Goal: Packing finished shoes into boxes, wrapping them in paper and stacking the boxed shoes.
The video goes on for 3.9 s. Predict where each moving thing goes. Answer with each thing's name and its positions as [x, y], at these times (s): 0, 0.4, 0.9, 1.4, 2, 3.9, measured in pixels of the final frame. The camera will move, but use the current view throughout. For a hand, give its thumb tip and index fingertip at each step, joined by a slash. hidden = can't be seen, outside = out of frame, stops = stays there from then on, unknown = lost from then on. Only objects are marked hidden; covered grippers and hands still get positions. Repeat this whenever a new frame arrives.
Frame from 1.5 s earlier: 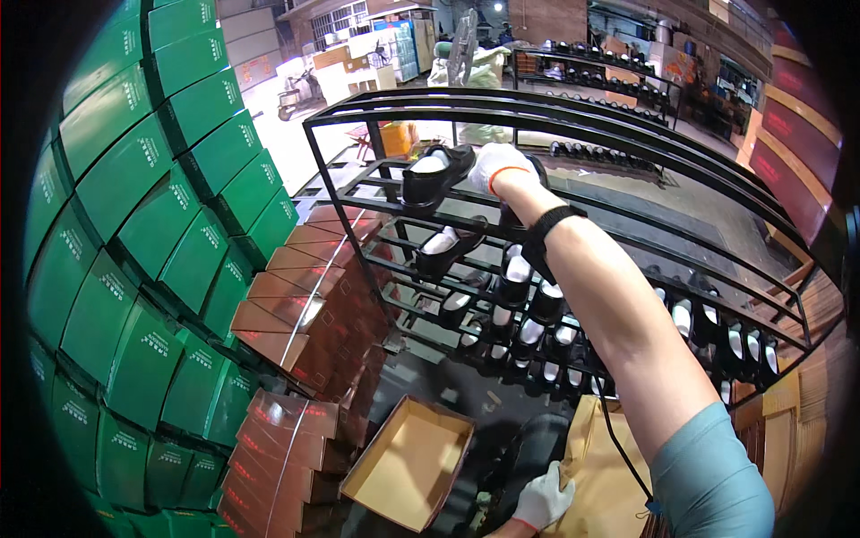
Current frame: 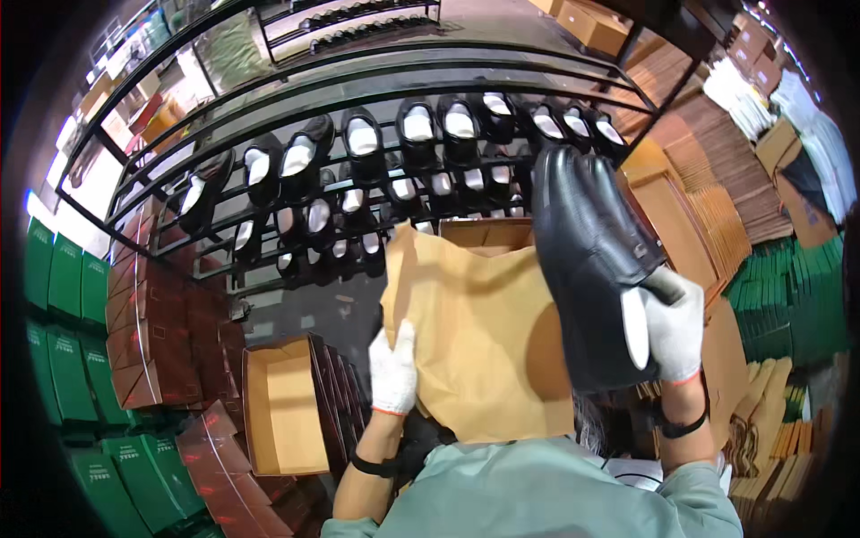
maroon shoe box: [486, 238] [486, 238] [505, 321] [512, 314] [513, 311] hidden
tan wrapping sheet: [477, 336] [491, 325] [489, 323] [486, 295] hidden hidden
black leather shoe: [626, 242] [561, 231] [552, 271] [536, 308] hidden hidden
orange patterned box lid: [672, 229] [672, 229] [672, 229] [684, 242] [515, 337] hidden
left hand: [409, 326]/[409, 323] [559, 330]/[519, 287] [569, 423]/[577, 386] [510, 385]/[522, 349] [505, 421]/[455, 356] unknown
right hand: [628, 293]/[623, 279] [637, 278]/[623, 216] [535, 280]/[522, 264] [676, 283]/[684, 282] [568, 368]/[586, 333] unknown

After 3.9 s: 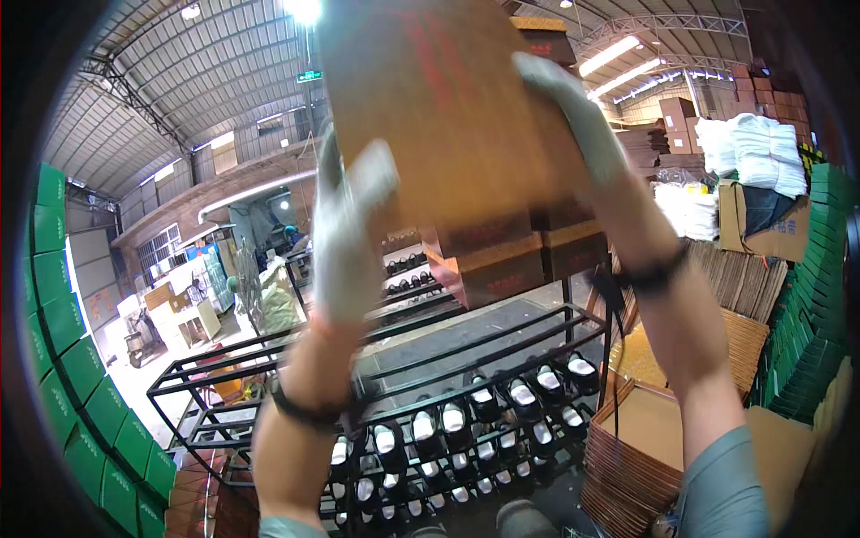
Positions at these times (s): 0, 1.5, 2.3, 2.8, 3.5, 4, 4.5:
maroon shoe box: hidden [324, 528] outside stops
tan wrapping sheet: hidden [721, 479] outside outside outside outside outside
black leather shoe: [549, 378] [549, 378] [549, 378] [549, 378] [549, 378] [542, 419] outside
black leather shoe: [578, 371] [578, 371] [580, 358] [567, 357] [574, 374] [572, 407] [503, 502]
left hand: [397, 186]/[355, 134] outside outside/[405, 534] outside outside outside outside
right hand: [540, 99]/[519, 82] [735, 482]/[729, 480] [560, 372]/[570, 361] [560, 357]/[566, 349] [556, 377]/[567, 353] [565, 412]/[570, 399] outside/[533, 505]

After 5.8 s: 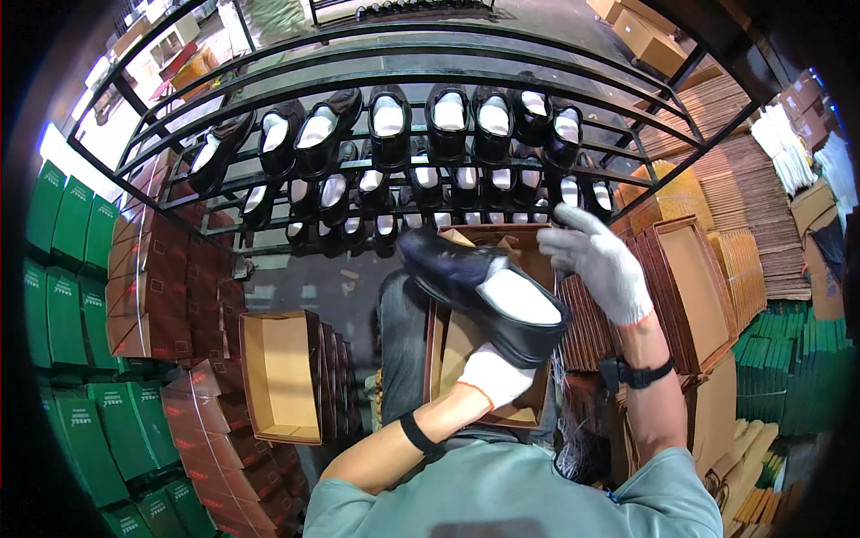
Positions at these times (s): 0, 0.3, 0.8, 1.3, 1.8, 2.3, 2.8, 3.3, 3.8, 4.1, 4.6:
maroon shoe box: [490, 330] [490, 330] [532, 324] [558, 336] [529, 316] [510, 325] stops
tan wrapping sheet: [470, 343] [469, 292] [483, 291] [483, 291] [483, 291] [483, 291] [483, 291] [483, 291] [485, 328] [481, 345] hidden
black leather shoe: [484, 296] [380, 298] [380, 298] [379, 275] [354, 278] [495, 326] [556, 316] [538, 313] [529, 329] [532, 329] hidden
orange patterned box lid: [696, 289] [696, 289] [696, 289] [696, 289] [696, 289] [696, 289] [696, 289] [696, 289] [696, 289] [692, 281] [514, 333]
left hand: [527, 356]/[525, 333] [544, 371]/[546, 346] [388, 335]/[362, 325] [384, 304]/[361, 289] [351, 307]/[354, 299] [459, 359]/[481, 321] [537, 400]/[535, 315] [524, 371]/[522, 343] [482, 273]/[496, 261] [522, 295]/[527, 252] [487, 415]/[436, 341]
right hand: [575, 254]/[558, 219] [495, 346]/[496, 304] [582, 313]/[580, 256] [589, 317]/[588, 273] [574, 276]/[595, 239] [510, 306]/[526, 209] [596, 261]/[595, 234] [549, 266]/[551, 217] [533, 283]/[531, 255] [668, 339]/[683, 299] [590, 384]/[604, 354]

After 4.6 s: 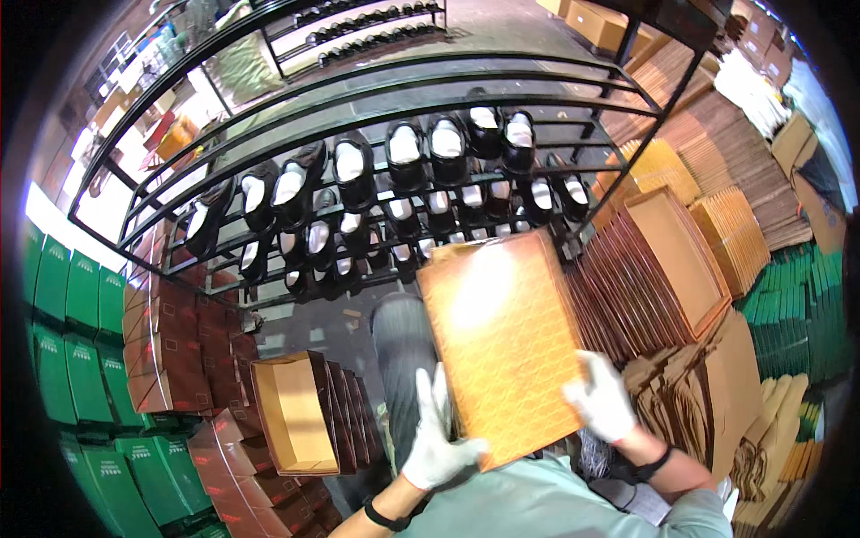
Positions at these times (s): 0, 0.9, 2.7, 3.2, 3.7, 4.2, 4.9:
maroon shoe box: [490, 336] [445, 353] hidden hidden hidden hidden hidden
orange patterned box lid: [500, 347] [444, 346] hidden hidden hidden hidden hidden
maroon shoe box: [294, 413] [294, 413] [498, 351] [432, 292] stops
tan wrapping sheet: hidden hidden [707, 362] [480, 306] [430, 328] [403, 355] [443, 308]
black leather shoe: [484, 125] [484, 125] [484, 125] [484, 125] [486, 127] [511, 242] hidden
left hand: [483, 431]/[423, 368] [369, 298]/[357, 271] [435, 377]/[423, 337] [435, 324]/[442, 303] [393, 337]/[409, 317] [348, 371]/[362, 355] [498, 313]/[488, 301]
right hand: [584, 383]/[596, 350] [503, 365]/[496, 297] [721, 334]/[707, 335] [389, 228]/[383, 248] [476, 140]/[484, 134] [565, 266]/[568, 271] [512, 187]/[554, 157]

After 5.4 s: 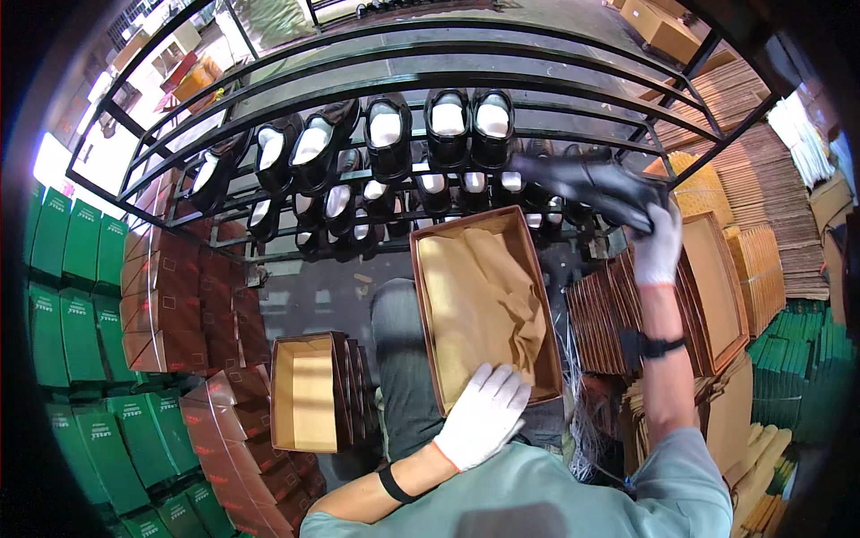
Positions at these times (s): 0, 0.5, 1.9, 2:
maroon shoe box: [484, 309] [519, 365] [532, 412] [531, 409]
tan wrapping sheet: [481, 307] [475, 356] hidden hidden
black leather shoe: [598, 188] [534, 348] hidden hidden
orange patterned box lid: [715, 289] [715, 289] [518, 364] [517, 362]
left hand: [520, 422]/[527, 387] [516, 448]/[520, 435] [474, 328]/[470, 268] [478, 327]/[472, 269]
right hand: [651, 201]/[655, 186] [563, 308]/[560, 272] [574, 343]/[591, 281] [570, 342]/[588, 281]

